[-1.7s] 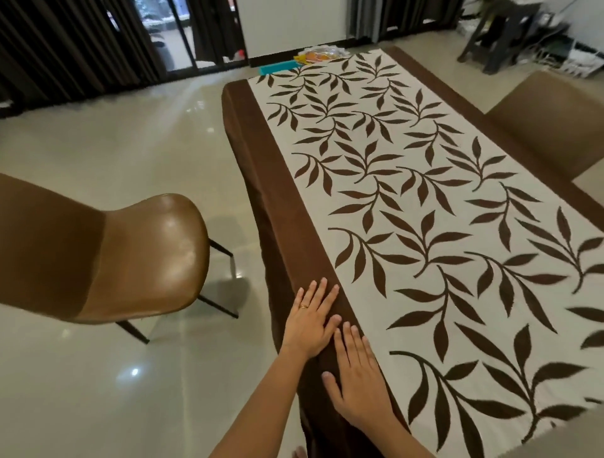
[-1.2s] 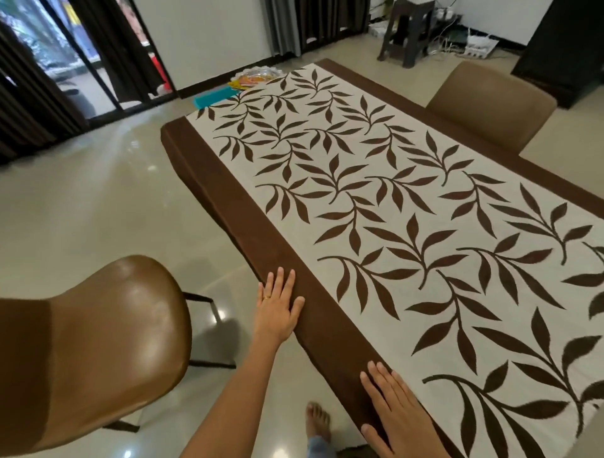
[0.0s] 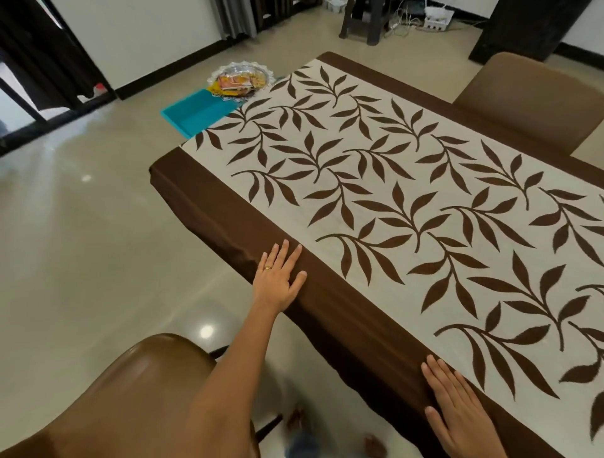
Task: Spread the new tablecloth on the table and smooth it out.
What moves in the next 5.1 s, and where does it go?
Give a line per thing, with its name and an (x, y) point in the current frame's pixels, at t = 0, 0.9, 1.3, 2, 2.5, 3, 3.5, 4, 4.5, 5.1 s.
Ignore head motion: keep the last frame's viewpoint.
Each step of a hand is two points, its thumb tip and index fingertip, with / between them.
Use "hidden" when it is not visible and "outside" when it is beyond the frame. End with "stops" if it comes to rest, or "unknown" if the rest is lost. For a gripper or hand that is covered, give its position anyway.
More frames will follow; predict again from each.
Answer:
brown and white leaf-patterned tablecloth: (406, 227) (369, 176) (341, 167) (297, 149) (283, 137) (288, 146) (283, 142) (280, 142) (287, 136) (307, 158)
left hand: (301, 267)/(295, 243) (251, 220)/(250, 204) (227, 194)/(224, 180) (187, 172)/(192, 160) (171, 159)/(172, 147) (151, 170)/(165, 176) (134, 169)/(141, 170) (142, 165)/(139, 163) (165, 155)/(158, 150) (193, 157)/(190, 143)
right hand: (425, 397)/(424, 359) (271, 259)/(281, 236) (269, 260)/(280, 238) (193, 183)/(204, 169) (192, 188)/(204, 171) (190, 186)/(203, 172) (191, 188)/(205, 175) (191, 185)/(204, 174) (192, 189)/(207, 173) (209, 194)/(224, 180)

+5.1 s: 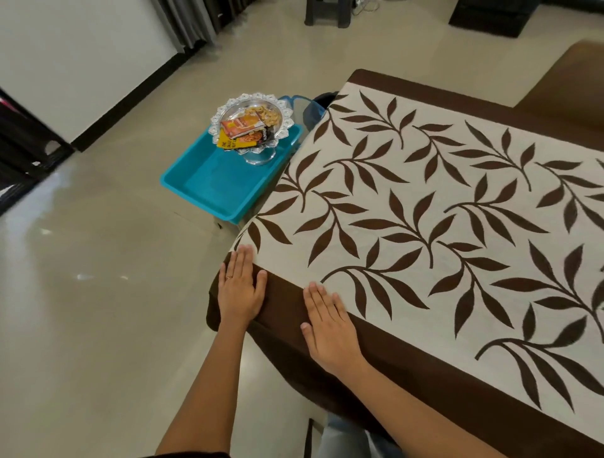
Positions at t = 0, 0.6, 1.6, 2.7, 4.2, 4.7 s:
brown and white leaf-patterned tablecloth: (425, 246) (458, 256) (594, 315) outside outside outside
left hand: (262, 269)/(247, 246) (330, 295)/(319, 268) (561, 427)/(536, 380) outside outside outside
right hand: (305, 319)/(312, 289) (340, 335)/(348, 303) (516, 438)/(529, 395) outside outside outside

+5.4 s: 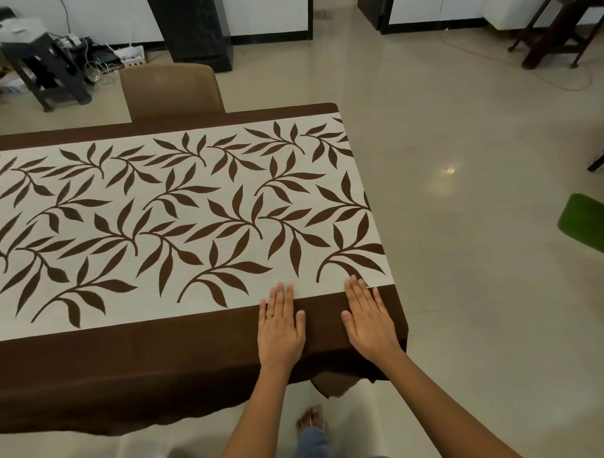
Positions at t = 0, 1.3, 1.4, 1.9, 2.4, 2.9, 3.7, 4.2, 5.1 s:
brown and white leaf-patterned tablecloth: (189, 236) (204, 220) (206, 220) (205, 221) (229, 214) (221, 204) (239, 174) (239, 174) (251, 151)
left hand: (301, 309)/(288, 283) (374, 288)/(351, 282) (372, 291)/(350, 283) (370, 292)/(347, 280) (376, 270)/(350, 271) (368, 257)/(345, 264) (357, 241)/(331, 251) (339, 173)/(318, 177) (333, 151)/(315, 159)
right hand: (344, 308)/(349, 279) (372, 280)/(350, 262) (371, 283)/(347, 267) (365, 244)/(346, 230) (367, 254)/(344, 245) (358, 230)/(334, 222) (341, 173)/(319, 168) (338, 182)/(317, 177) (332, 144)/(314, 144)

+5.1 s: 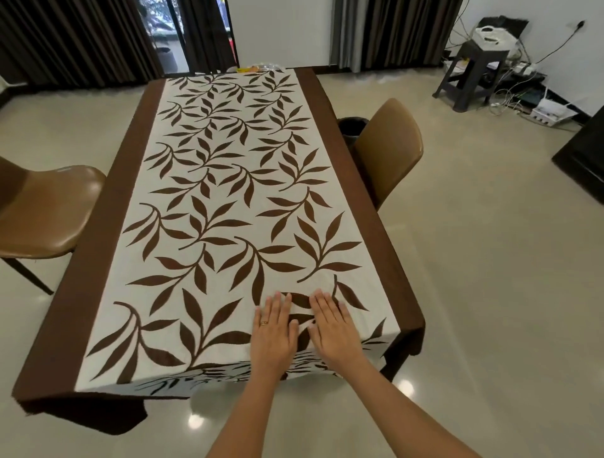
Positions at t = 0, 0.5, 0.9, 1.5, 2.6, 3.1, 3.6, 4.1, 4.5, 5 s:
brown and white leaf-patterned tablecloth: (231, 208) (236, 202) (238, 194) (272, 191) (262, 179) (269, 157) (276, 163) (269, 176) (280, 175) (285, 171)
left hand: (294, 318)/(285, 295) (315, 291)/(310, 284) (351, 298)/(334, 281) (362, 284)/(341, 275) (375, 266)/(350, 270) (344, 249)/(323, 268) (314, 283)/(294, 317) (302, 290)/(281, 322) (316, 295)/(295, 322) (338, 295)/(317, 326)
right hand: (317, 320)/(320, 296) (364, 296)/(366, 271) (357, 298)/(355, 275) (394, 276)/(384, 252) (363, 252)/(344, 236) (351, 230)/(330, 224) (342, 260)/(317, 259) (333, 280)/(307, 278) (341, 268)/(315, 267) (360, 263)/(332, 260)

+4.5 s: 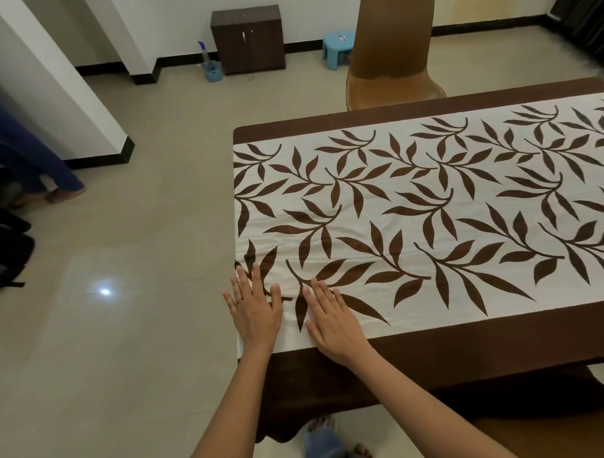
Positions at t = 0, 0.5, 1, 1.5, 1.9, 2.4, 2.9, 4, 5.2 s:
brown and white leaf-patterned tablecloth: (420, 227) (430, 232) (449, 234) (480, 229) (500, 226) (521, 223) (534, 233) outside outside
left hand: (275, 285)/(254, 267) (273, 307)/(248, 287) (333, 345)/(311, 318) (396, 338)/(383, 308) (419, 340)/(397, 311) (498, 333)/(477, 302) (571, 318)/(550, 288) outside outside
right hand: (307, 315)/(307, 283) (316, 341)/(317, 304) (360, 346)/(358, 312) (410, 335)/(405, 308) (482, 335)/(477, 301) (550, 335)/(538, 303) (580, 319)/(565, 289) outside outside

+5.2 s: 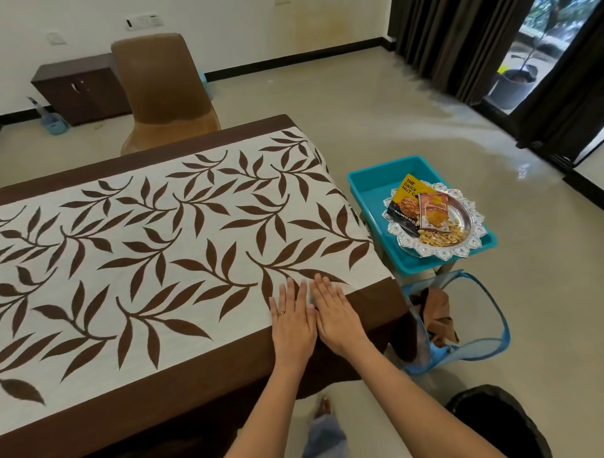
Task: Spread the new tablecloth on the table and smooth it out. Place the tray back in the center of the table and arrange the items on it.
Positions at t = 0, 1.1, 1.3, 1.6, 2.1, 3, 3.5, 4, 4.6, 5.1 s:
brown and white leaf-patterned tablecloth: (184, 264) (204, 246) (196, 248) (198, 247) (211, 261) stops
ornate silver tray with snacks: (435, 220) (435, 220) (435, 220) (435, 220) (435, 220) (433, 220) (442, 187) (356, 125) (111, 200) (38, 236)
left hand: (310, 305)/(300, 283) (295, 261)/(279, 243) (296, 261)/(279, 243) (312, 254)/(301, 236) (350, 235)/(328, 222) (406, 227)/(382, 208) (408, 197)/(380, 174) (324, 142)/(282, 124) (67, 234)/outside outside
right hand: (314, 305)/(314, 278) (320, 244)/(324, 221) (342, 236)/(347, 216) (329, 250)/(329, 227) (399, 225)/(406, 212) (463, 231)/(482, 217) (476, 198)/(494, 179) (396, 122)/(409, 97) (165, 180)/(174, 151) (100, 216)/(104, 189)

